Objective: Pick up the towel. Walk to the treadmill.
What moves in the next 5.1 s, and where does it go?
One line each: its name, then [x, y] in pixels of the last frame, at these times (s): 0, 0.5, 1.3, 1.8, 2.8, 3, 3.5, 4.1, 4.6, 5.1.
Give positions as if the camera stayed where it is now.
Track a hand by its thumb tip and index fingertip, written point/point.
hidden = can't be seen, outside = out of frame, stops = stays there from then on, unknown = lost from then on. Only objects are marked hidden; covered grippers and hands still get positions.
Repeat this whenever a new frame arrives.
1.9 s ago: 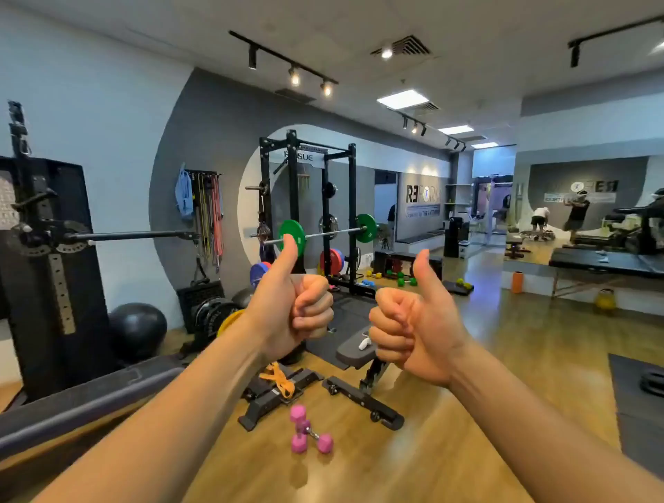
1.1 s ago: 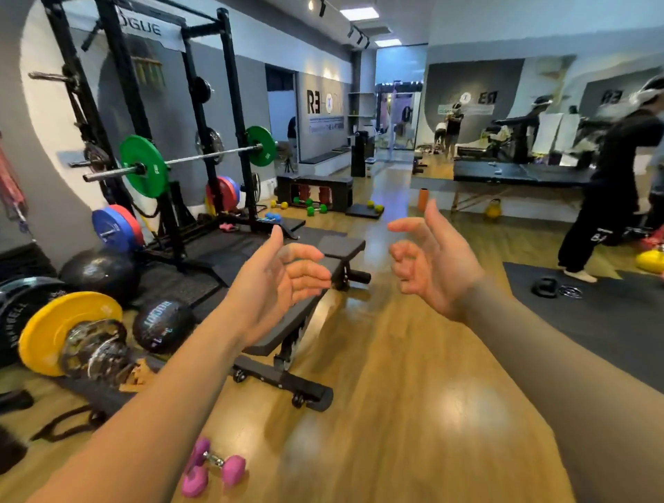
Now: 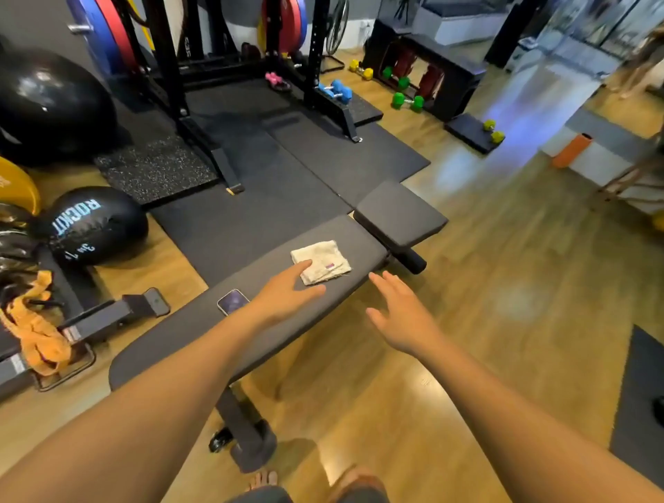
small off-white towel: [322, 261] [322, 261] [306, 253] [155, 423] hidden hidden hidden hidden hidden hidden
left hand: [325, 286]/[313, 259] [317, 248]/[308, 259] [307, 254]/[308, 261] [93, 433]/[139, 391] unknown
right hand: [368, 305]/[373, 269] [335, 248]/[330, 243] [317, 252]/[313, 250] [100, 454]/[142, 432] unknown

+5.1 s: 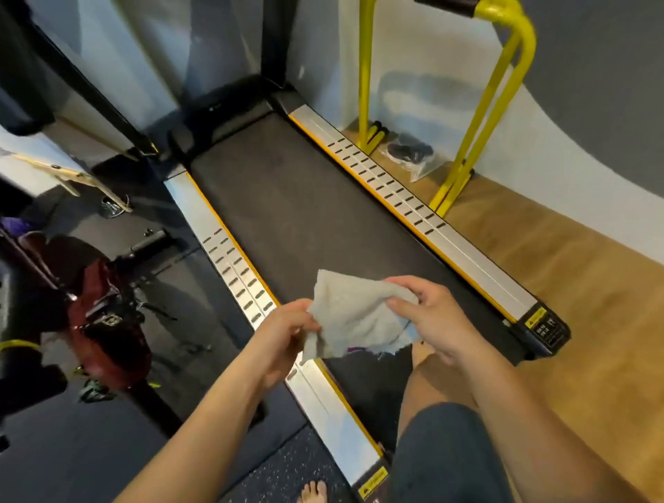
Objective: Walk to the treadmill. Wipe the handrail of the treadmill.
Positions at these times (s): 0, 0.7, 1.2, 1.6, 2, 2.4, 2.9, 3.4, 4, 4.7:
small off-white towel: [358, 314] [229, 4] outside outside outside outside outside outside outside outside
left hand: [320, 330]/[328, 318] outside outside outside outside outside outside outside outside outside
right hand: [387, 300]/[380, 284] [270, 3]/outside outside outside outside [11, 67]/outside [7, 70]/[0, 54] outside outside [2, 67]/[37, 81]

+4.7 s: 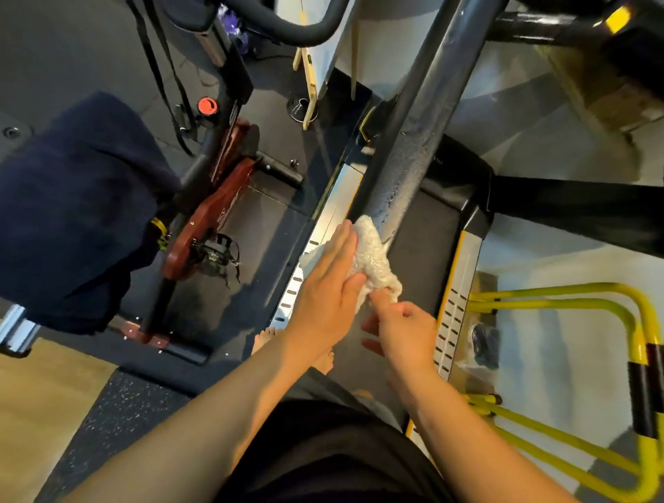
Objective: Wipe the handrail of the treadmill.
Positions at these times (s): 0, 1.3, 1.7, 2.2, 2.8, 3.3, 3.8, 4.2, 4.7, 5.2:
small off-white towel: [367, 261] [342, 284] [359, 269] [364, 266] [345, 268] [351, 277] [372, 256] [358, 279] [366, 249] [347, 251]
left hand: [360, 268]/[351, 222] [326, 291]/[337, 276] [349, 278]/[355, 260] [347, 267]/[354, 248] [338, 276]/[347, 250] [346, 287]/[353, 260] [359, 270]/[358, 232] [342, 274]/[343, 262] [351, 244]/[334, 208] [349, 220]/[346, 201]
right hand: [371, 289]/[374, 312] [353, 294]/[360, 278] [370, 283]/[369, 274] [370, 278]/[372, 269] [330, 298]/[375, 264] [363, 285]/[374, 260] [391, 260]/[400, 230] [364, 284]/[375, 280] [368, 273]/[383, 261] [342, 243]/[375, 270]

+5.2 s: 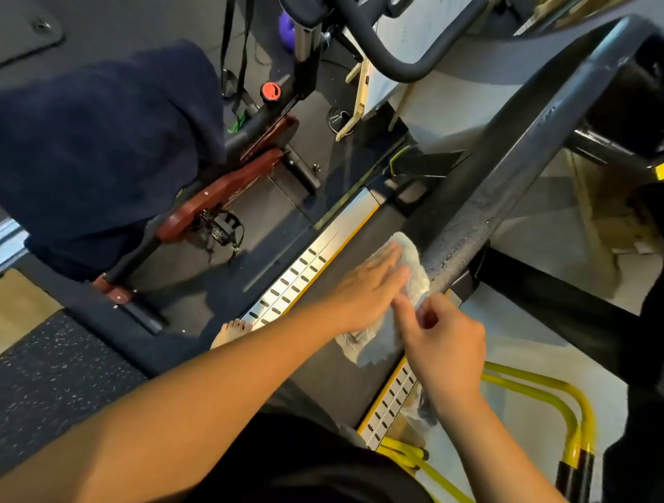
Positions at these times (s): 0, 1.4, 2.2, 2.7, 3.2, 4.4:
small off-white towel: [391, 296] [414, 298] [427, 297] [421, 292] [424, 302] [435, 306]
left hand: [401, 267]/[398, 244] [412, 301]/[392, 253] [432, 287]/[422, 238] [432, 319]/[451, 274] [420, 324]/[434, 276] [419, 340]/[438, 301]
right hand: [398, 290]/[419, 327] [433, 315]/[441, 350] [440, 301]/[439, 332] [451, 306]/[443, 329] [448, 305]/[444, 312] [420, 338]/[444, 313]

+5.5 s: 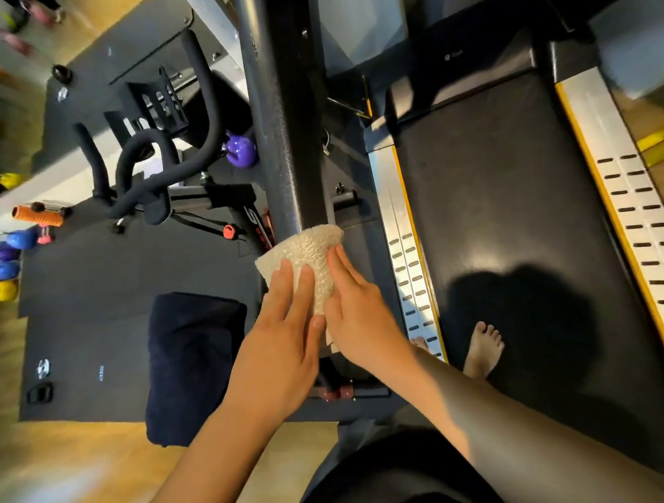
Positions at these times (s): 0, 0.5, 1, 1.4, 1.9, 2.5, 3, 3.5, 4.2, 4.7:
small off-white towel: [306, 265] [318, 268] [325, 250] [321, 244] [317, 242] [305, 240] [307, 244] [330, 246] [324, 246] [315, 260]
left hand: [322, 312]/[309, 264] [327, 337]/[336, 290] [357, 297]/[349, 254] [359, 299]/[339, 264] [342, 289]/[340, 245] [322, 289]/[311, 245] [320, 286]/[314, 241] [336, 297]/[337, 253] [314, 286]/[319, 241] [333, 302]/[312, 253]
right hand: [326, 288]/[332, 238] [344, 304]/[342, 265] [346, 295]/[342, 261] [346, 277]/[343, 245] [338, 267]/[338, 234] [338, 271]/[332, 230] [338, 262]/[333, 222] [339, 295]/[343, 240] [338, 268]/[322, 232] [333, 297]/[317, 252]

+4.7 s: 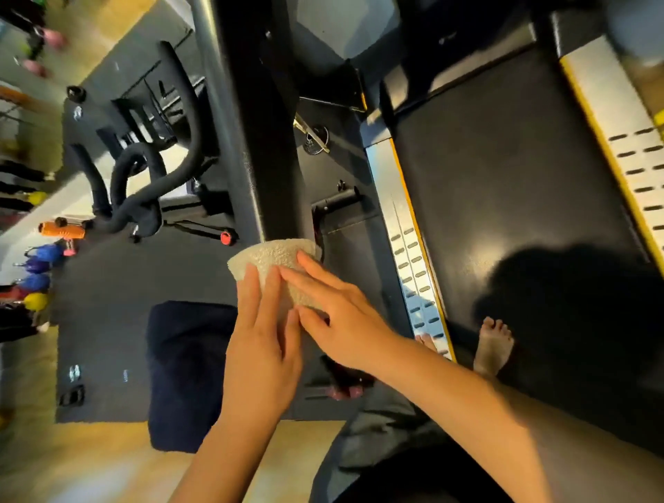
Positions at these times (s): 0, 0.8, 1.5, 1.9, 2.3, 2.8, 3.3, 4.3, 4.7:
small off-white towel: [277, 270] [252, 270] [245, 275] [237, 280] [242, 282] [240, 276] [241, 271] [230, 277] [230, 269]
left hand: [295, 312]/[273, 262] [251, 302]/[239, 261] [258, 305]/[241, 274] [254, 311]/[256, 282] [273, 314]/[283, 291] [278, 305]/[293, 305] [272, 302]/[267, 274] [280, 310]/[234, 268] [288, 299]/[234, 253]
right hand: [300, 306]/[280, 261] [265, 293]/[251, 270] [264, 312]/[259, 290] [231, 329]/[250, 300] [217, 348]/[263, 311] [199, 351]/[263, 318] [216, 331]/[250, 298] [233, 339]/[236, 297] [225, 329]/[229, 284]

